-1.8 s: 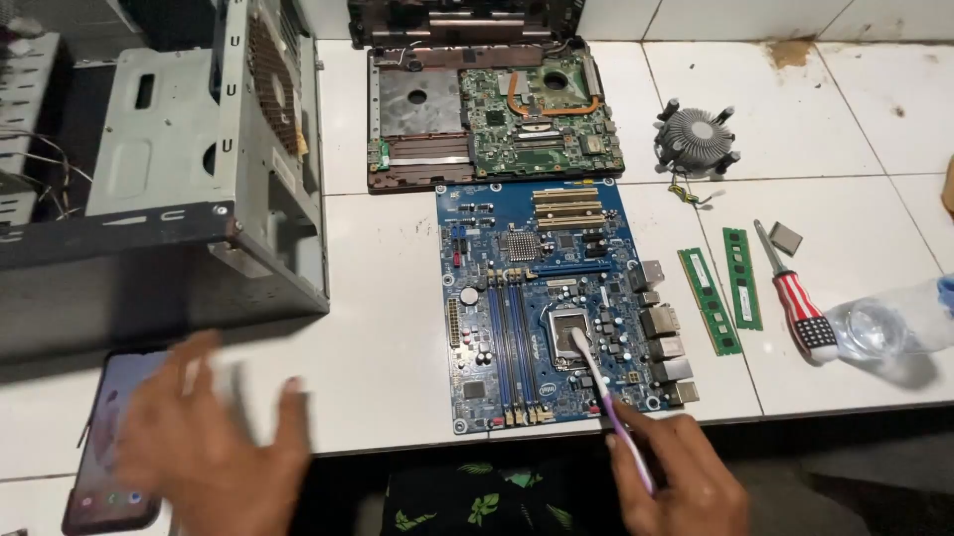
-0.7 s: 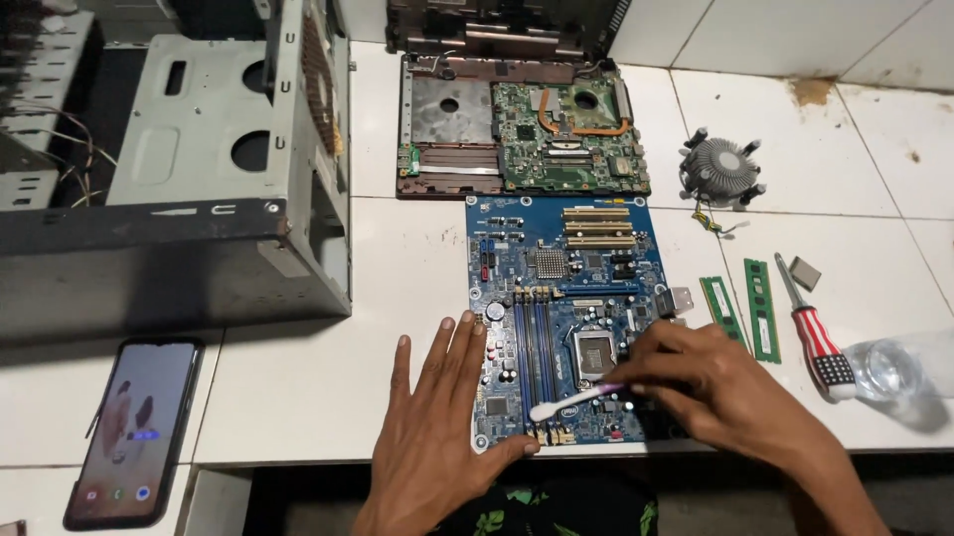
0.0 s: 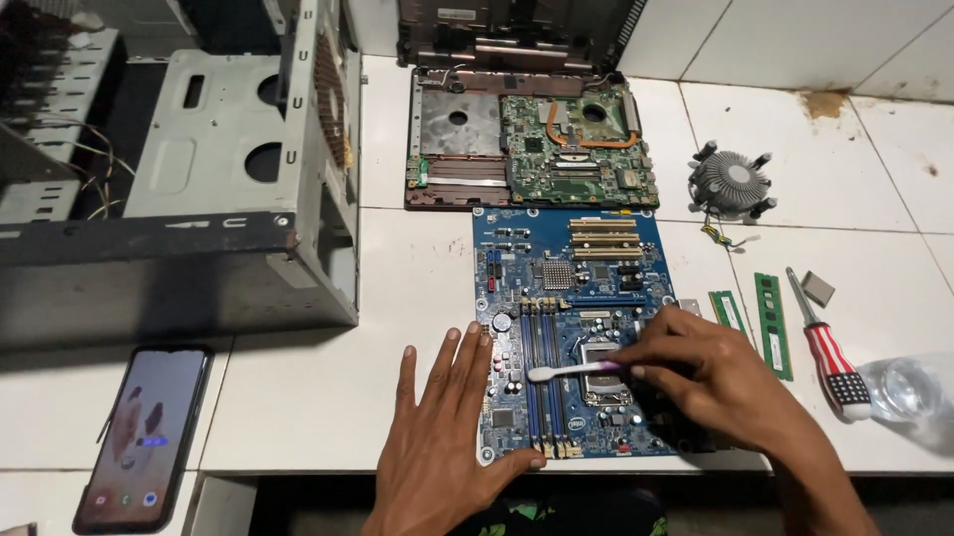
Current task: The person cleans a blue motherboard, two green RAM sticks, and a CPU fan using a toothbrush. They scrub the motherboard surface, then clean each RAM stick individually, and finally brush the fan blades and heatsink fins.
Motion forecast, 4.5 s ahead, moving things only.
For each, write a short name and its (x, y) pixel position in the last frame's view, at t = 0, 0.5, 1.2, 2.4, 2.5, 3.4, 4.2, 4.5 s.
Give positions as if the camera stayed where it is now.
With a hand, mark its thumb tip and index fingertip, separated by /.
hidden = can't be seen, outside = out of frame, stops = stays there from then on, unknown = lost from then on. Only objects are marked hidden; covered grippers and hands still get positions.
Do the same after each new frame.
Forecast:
white and purple toothbrush: (604, 366) (558, 370) (603, 290) (589, 333) (584, 311) (572, 302) (588, 313) (595, 321)
left hand: (549, 455)/(490, 337) (551, 454)/(479, 336) (551, 454)/(477, 336) (548, 451)/(510, 342) stops
right hand: (639, 376)/(611, 358) (591, 378)/(560, 363) (640, 326)/(612, 286) (585, 382)/(591, 337) (578, 348)/(582, 313) (572, 345)/(573, 305) (599, 342)/(597, 313) (611, 349)/(601, 320)

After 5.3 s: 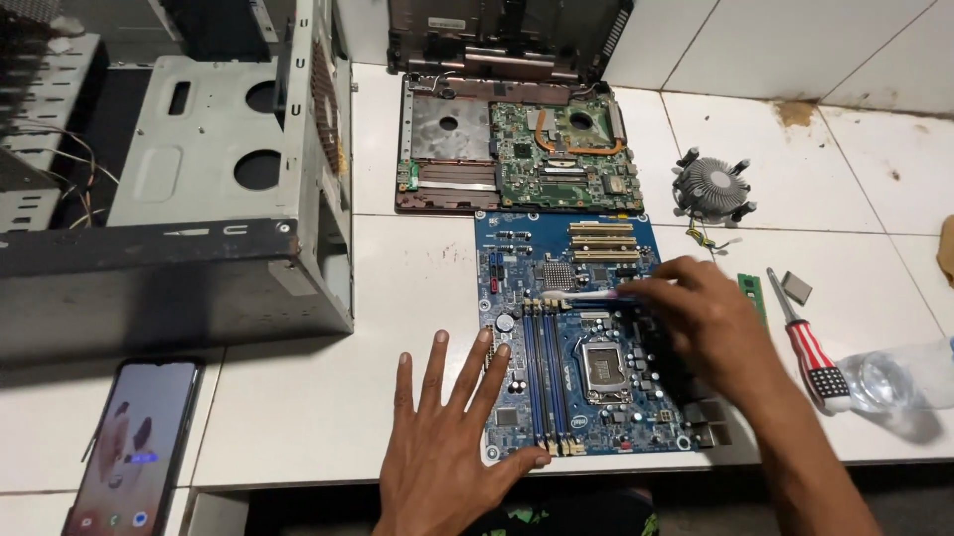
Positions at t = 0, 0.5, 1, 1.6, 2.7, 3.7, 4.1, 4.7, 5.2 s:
white and purple toothbrush: (614, 295) (609, 263) (559, 253) (575, 242) (579, 299) (626, 438) (608, 371) (565, 343) (571, 415)
left hand: (552, 454)/(506, 345) (551, 454)/(506, 345) (552, 454)/(505, 345) (551, 454)/(506, 346) (550, 452)/(506, 345) (549, 457)/(508, 348) (550, 457)/(509, 347) (551, 456)/(483, 344) (550, 458)/(482, 345)
right hand: (655, 321)/(624, 287) (648, 275)/(621, 256) (591, 270)/(563, 247) (607, 255)/(586, 236) (598, 332)/(589, 303) (678, 458)/(630, 439) (648, 380)/(619, 361) (598, 357)/(574, 336) (626, 446)/(572, 405)

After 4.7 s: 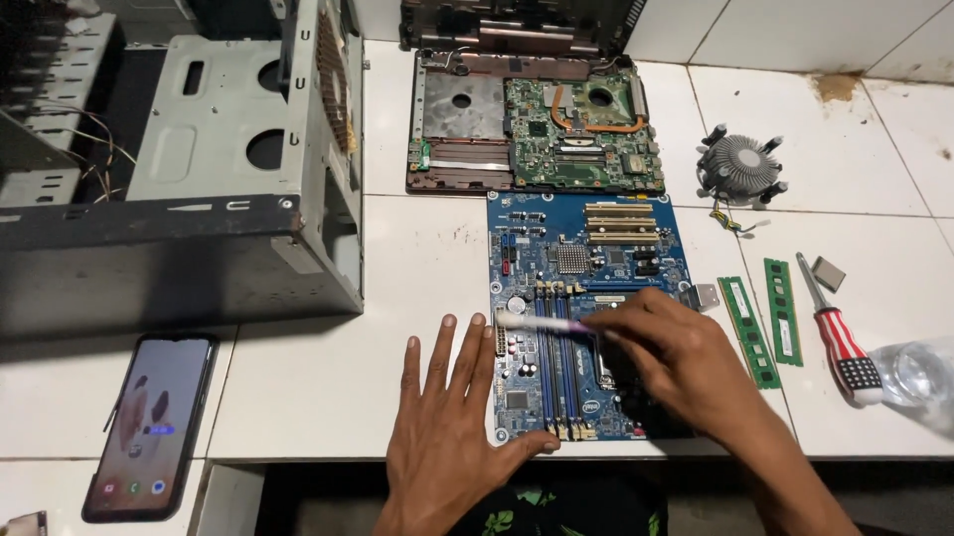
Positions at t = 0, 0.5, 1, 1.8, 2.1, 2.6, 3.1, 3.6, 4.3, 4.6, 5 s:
white and purple toothbrush: (575, 326) (580, 399) (595, 422) (670, 468) (684, 487) (673, 485) (675, 486) (655, 470) (628, 468) (651, 427) (642, 445)
left hand: (559, 440)/(491, 326) (558, 442)/(489, 327) (556, 443)/(497, 328) (556, 442)/(500, 326) (590, 441)/(590, 404) (606, 440)/(589, 404) (581, 445)/(589, 388) (561, 306)/(567, 283) (546, 349)/(555, 300) (558, 383)/(551, 313) (558, 383)/(549, 312)
right hand: (610, 341)/(585, 319) (636, 432)/(582, 389) (635, 444)/(600, 413) (718, 505)/(699, 472) (717, 515)/(700, 491) (702, 509)/(689, 485) (702, 509)/(690, 485) (678, 500)/(668, 471) (653, 520)/(644, 481) (671, 482)/(666, 483) (662, 496)/(656, 456)

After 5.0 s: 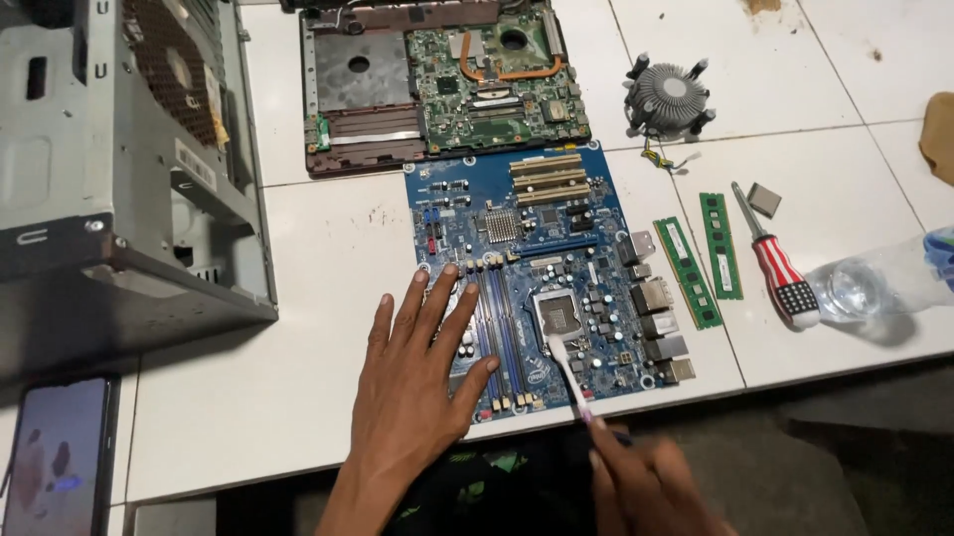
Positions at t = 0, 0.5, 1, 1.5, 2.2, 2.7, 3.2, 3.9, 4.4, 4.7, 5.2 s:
white and purple toothbrush: (584, 409) (658, 419) (647, 408) (661, 380) (616, 321) (647, 326) (668, 266) (524, 468) (522, 441) (507, 463) (503, 419)
blue motherboard: (526, 278) (526, 278) (526, 278) (526, 278) (526, 278) (526, 278) (526, 278) (520, 320) (491, 306) (497, 308) (533, 269)
left hand: (493, 360)/(474, 286) (534, 325)/(517, 274) (566, 334)/(564, 283) (578, 440)/(561, 381) (547, 433)/(515, 344) (548, 433)/(514, 344) (543, 437)/(516, 350) (356, 355)/(345, 310) (383, 364)/(358, 315) (379, 360)/(367, 314) (428, 320)/(415, 264)
right hand: (608, 457)/(598, 419) (682, 478)/(671, 434) (654, 444)/(653, 406) (703, 421)/(688, 384) (678, 325)/(622, 309) (708, 339)/(656, 316) (672, 295)/(675, 260) (524, 480)/(560, 388) (536, 447)/(534, 373) (508, 447)/(517, 401) (502, 410)/(517, 363)

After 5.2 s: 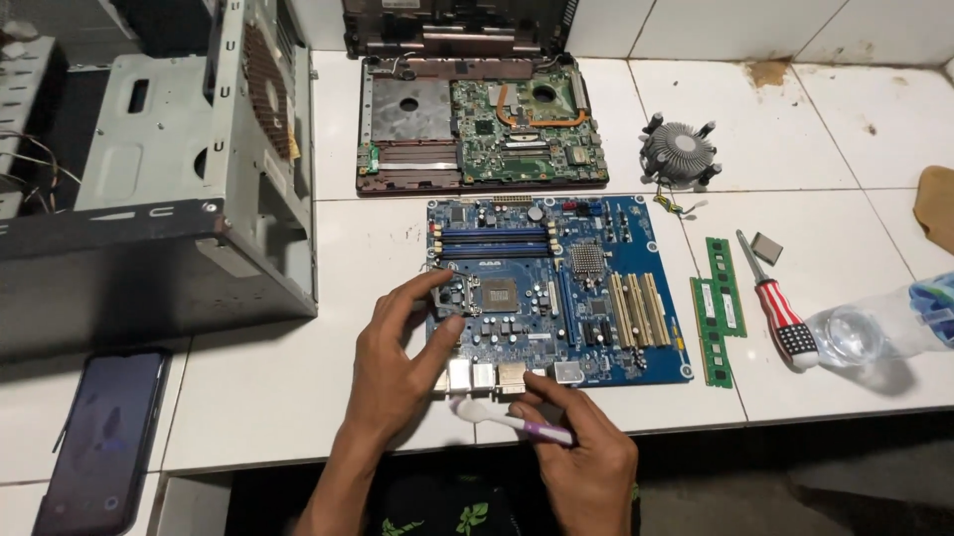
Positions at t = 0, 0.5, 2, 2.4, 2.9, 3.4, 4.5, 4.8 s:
white and purple toothbrush: (516, 423) (532, 413) (636, 357) (627, 338) (647, 313) (716, 343) (604, 350) (604, 348)
blue motherboard: (552, 290) (545, 291) (538, 283) (546, 284) (511, 282) (487, 280) stops
green RAM stick: (711, 332) (711, 332) (711, 332) (711, 332) (711, 332) (704, 346) (509, 372) (507, 376)
left hand: (458, 321)/(449, 274) (467, 408)/(468, 350) (465, 395)/(448, 345) (586, 408)/(561, 347) (535, 385)/(523, 352) (510, 394)/(495, 332) (456, 327)/(554, 386) (452, 329)/(563, 343)
right hand: (515, 415)/(532, 372) (553, 430)/(552, 399) (668, 366)/(653, 347) (662, 377)/(637, 341) (700, 337)/(673, 309) (698, 374)/(737, 398) (641, 395)/(614, 351) (632, 401)/(615, 350)

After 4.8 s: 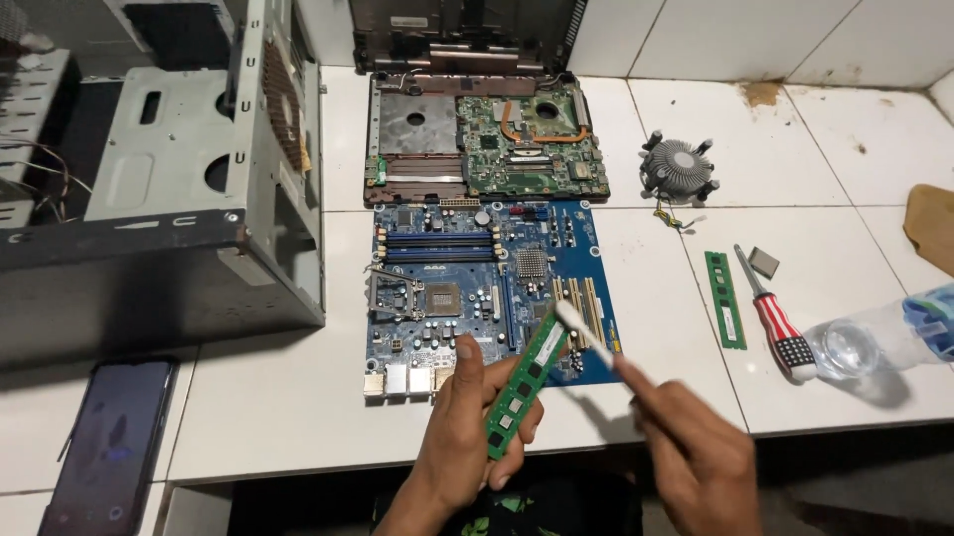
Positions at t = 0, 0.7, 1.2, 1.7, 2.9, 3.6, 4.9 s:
white and purple toothbrush: (611, 359) (637, 388) (568, 427) (568, 433) (582, 389) (575, 390) (627, 369)
green RAM stick: (526, 384) (544, 351) (526, 351) (530, 353) (536, 341) (532, 345) (557, 360)
left hand: (466, 339)/(571, 354) (527, 363)/(542, 358) (485, 338)/(540, 340) (489, 340)/(544, 348) (481, 338)/(539, 348) (478, 335)/(541, 349) (514, 385)/(549, 348)
right hand: (639, 411)/(623, 361) (651, 429)/(650, 387) (597, 463)/(571, 418) (595, 468)/(567, 429) (603, 437)/(590, 391) (596, 436)/(584, 392) (644, 416)/(642, 373)

